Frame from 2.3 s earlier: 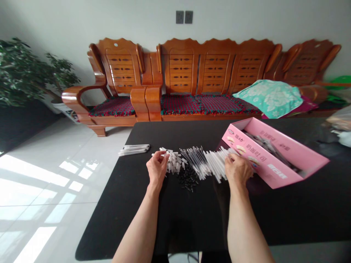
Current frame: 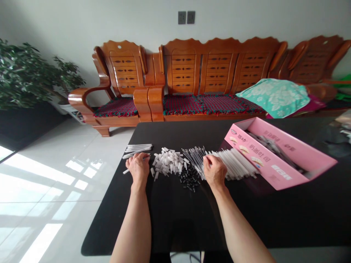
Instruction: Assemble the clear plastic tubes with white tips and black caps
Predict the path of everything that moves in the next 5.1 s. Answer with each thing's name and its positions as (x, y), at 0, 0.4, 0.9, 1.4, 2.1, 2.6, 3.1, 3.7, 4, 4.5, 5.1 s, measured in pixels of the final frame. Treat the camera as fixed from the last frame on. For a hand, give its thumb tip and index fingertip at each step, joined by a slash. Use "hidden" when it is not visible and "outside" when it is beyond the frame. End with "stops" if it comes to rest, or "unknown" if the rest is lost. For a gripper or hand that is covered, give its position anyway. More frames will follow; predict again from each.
clear plastic pen tube: (135, 164) (136, 155) stops
clear plastic pen tube: (208, 159) (191, 161) (183, 158) (181, 159) (181, 159) (180, 159) (180, 159) (179, 159) (179, 158) (166, 155) (169, 154)
left hand: (148, 157)/(148, 156) (187, 161)/(189, 161) (176, 153)/(180, 155) (175, 153)/(178, 156) (176, 153)/(178, 157) (176, 153)/(178, 157) (175, 153)/(177, 157) (175, 153)/(177, 157) (175, 153)/(177, 157) (168, 151)/(170, 154) (173, 152)/(175, 154)
right hand: (206, 157)/(204, 159) (193, 160)/(193, 166) (193, 160)/(191, 164) (191, 161)/(190, 169) (191, 162)/(192, 167) (190, 163)/(190, 167) (191, 162)/(191, 169) (189, 164)/(189, 166) (189, 164)/(189, 165) (192, 163)/(192, 166) (191, 162)/(189, 164)

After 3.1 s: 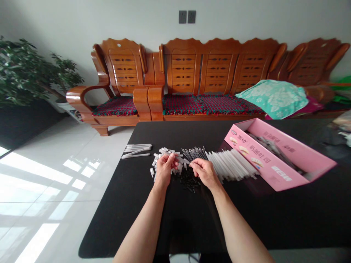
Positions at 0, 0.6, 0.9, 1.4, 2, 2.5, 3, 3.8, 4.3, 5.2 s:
clear plastic pen tube: (180, 159) (180, 159) (179, 159) (166, 155) (169, 155) (167, 154) (154, 152) (181, 159) stops
left hand: (176, 153)/(178, 157) (175, 153)/(177, 157) (175, 153)/(177, 157) (168, 151)/(170, 154) (173, 152)/(175, 155) (169, 152)/(172, 155) (157, 149)/(159, 150) (180, 156)/(183, 154) (177, 154)/(179, 156) (177, 155)/(179, 157)
right hand: (191, 163)/(191, 169) (190, 165)/(189, 167) (190, 165)/(189, 166) (193, 164)/(192, 166) (192, 163)/(189, 164) (190, 165)/(190, 170) (209, 159)/(209, 165) (190, 164)/(185, 172) (184, 167)/(185, 175) (185, 164)/(184, 174)

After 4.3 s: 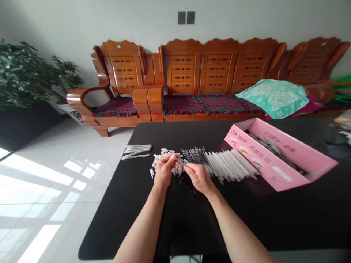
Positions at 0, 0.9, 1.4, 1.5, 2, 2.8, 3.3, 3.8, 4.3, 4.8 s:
clear plastic pen tube: (180, 161) (179, 161) (175, 160) (174, 160) (160, 155) (162, 154) (136, 164) (136, 156) stops
clear plastic pen tube: hidden hidden hidden hidden hidden (225, 156) (215, 157) (194, 162) (183, 151) (184, 160)
left hand: (177, 155)/(179, 156) (176, 155)/(179, 157) (174, 154)/(176, 156) (176, 155)/(179, 157) (164, 150)/(166, 153) (168, 154)/(169, 152) (148, 158)/(148, 157) (179, 158)/(181, 157) (180, 156)/(180, 157) (176, 154)/(178, 155)
right hand: (184, 167)/(186, 176) (185, 164)/(184, 174) (183, 166)/(184, 174) (184, 166)/(184, 175) (192, 163)/(189, 165) (223, 155)/(222, 155) (215, 156)/(213, 156) (196, 159)/(193, 165) (198, 157)/(195, 162) (193, 160)/(191, 169)

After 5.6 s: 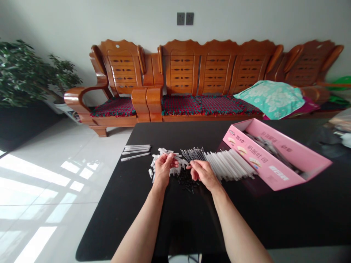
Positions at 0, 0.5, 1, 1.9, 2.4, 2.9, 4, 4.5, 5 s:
clear plastic pen tube: (180, 161) (181, 161) (180, 161) (180, 161) (179, 161) (167, 155) (173, 157) (158, 152) (182, 165)
left hand: (174, 153)/(175, 157) (174, 154)/(175, 157) (174, 154)/(175, 157) (174, 154)/(175, 157) (174, 154)/(175, 157) (169, 152)/(170, 155) (173, 154)/(174, 156) (162, 151)/(163, 152) (186, 161)/(186, 163)
right hand: (191, 162)/(188, 170) (190, 164)/(189, 170) (189, 164)/(188, 172) (188, 167)/(189, 166) (188, 166)/(188, 171) (190, 165)/(190, 168) (188, 167)/(187, 171) (206, 162)/(206, 165) (186, 167)/(186, 172)

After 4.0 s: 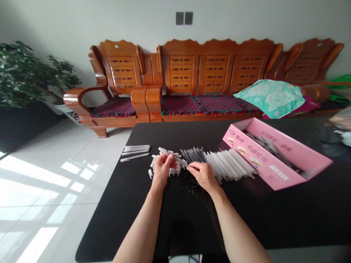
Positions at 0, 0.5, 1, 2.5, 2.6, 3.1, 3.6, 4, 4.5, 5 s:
clear plastic pen tube: (173, 157) (158, 153) (182, 165) (179, 162) (179, 162) (178, 161) (175, 160) (158, 155) (169, 158) (170, 160)
clear plastic pen tube: hidden hidden hidden hidden hidden hidden hidden hidden (229, 154) (216, 156)
left hand: (173, 154)/(174, 156) (162, 151)/(163, 153) (186, 161)/(186, 163) (177, 157)/(180, 158) (177, 156)/(179, 158) (177, 157)/(180, 159) (175, 157)/(178, 158) (163, 151)/(165, 152) (178, 158)/(175, 159) (180, 159)/(179, 158)
right hand: (188, 167)/(187, 171) (206, 161)/(206, 164) (186, 167)/(186, 172) (185, 166)/(182, 176) (184, 167)/(183, 176) (185, 166)/(181, 176) (182, 167)/(181, 175) (185, 167)/(184, 172) (231, 157)/(231, 156) (217, 155)/(215, 156)

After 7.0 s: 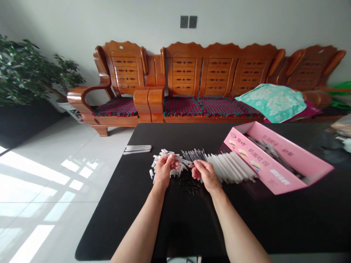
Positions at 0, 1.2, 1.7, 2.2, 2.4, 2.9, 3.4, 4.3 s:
clear plastic pen tube: (183, 161) (181, 162) (180, 161) (180, 161) (179, 160) (171, 158) stops
right hand: (195, 161)/(191, 168) (190, 166)/(191, 169) (191, 166)/(191, 170) (191, 166)/(192, 169) (190, 167)/(190, 168) (192, 167)/(192, 167) (191, 167)/(189, 168) (199, 162)/(202, 168)

